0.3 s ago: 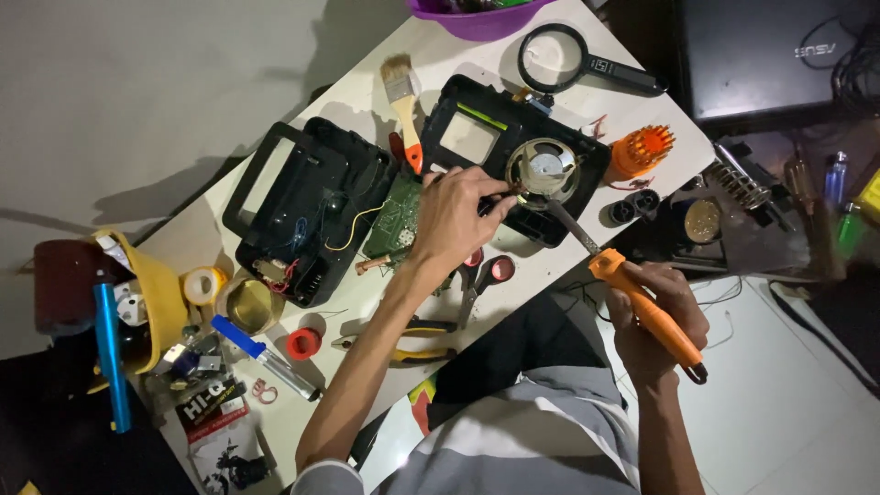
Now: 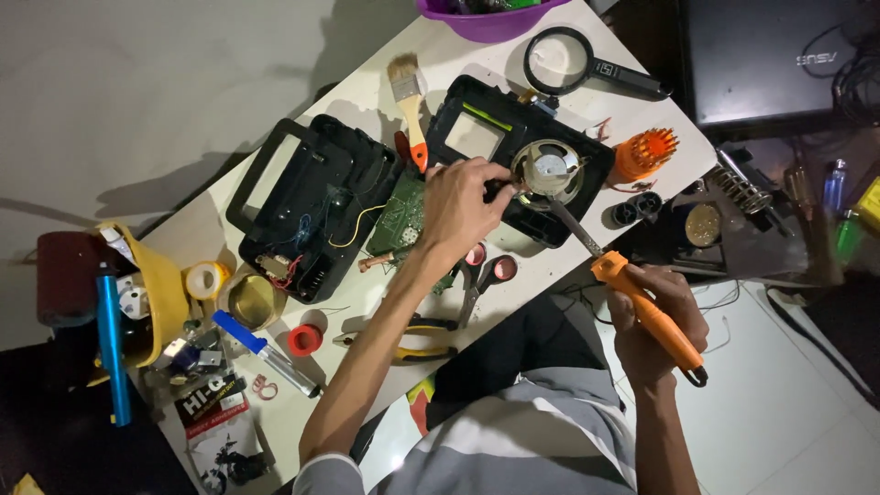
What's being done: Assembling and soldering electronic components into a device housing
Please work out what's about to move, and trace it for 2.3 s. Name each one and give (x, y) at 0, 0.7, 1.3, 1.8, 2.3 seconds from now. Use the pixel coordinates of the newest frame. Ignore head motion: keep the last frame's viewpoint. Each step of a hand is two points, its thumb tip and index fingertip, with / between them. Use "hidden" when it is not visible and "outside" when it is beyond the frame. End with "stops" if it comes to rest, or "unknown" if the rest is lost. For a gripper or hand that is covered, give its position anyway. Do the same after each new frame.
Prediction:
right hand: (613, 287)/(633, 269) (628, 287)/(652, 271) (625, 284)/(649, 270) stops

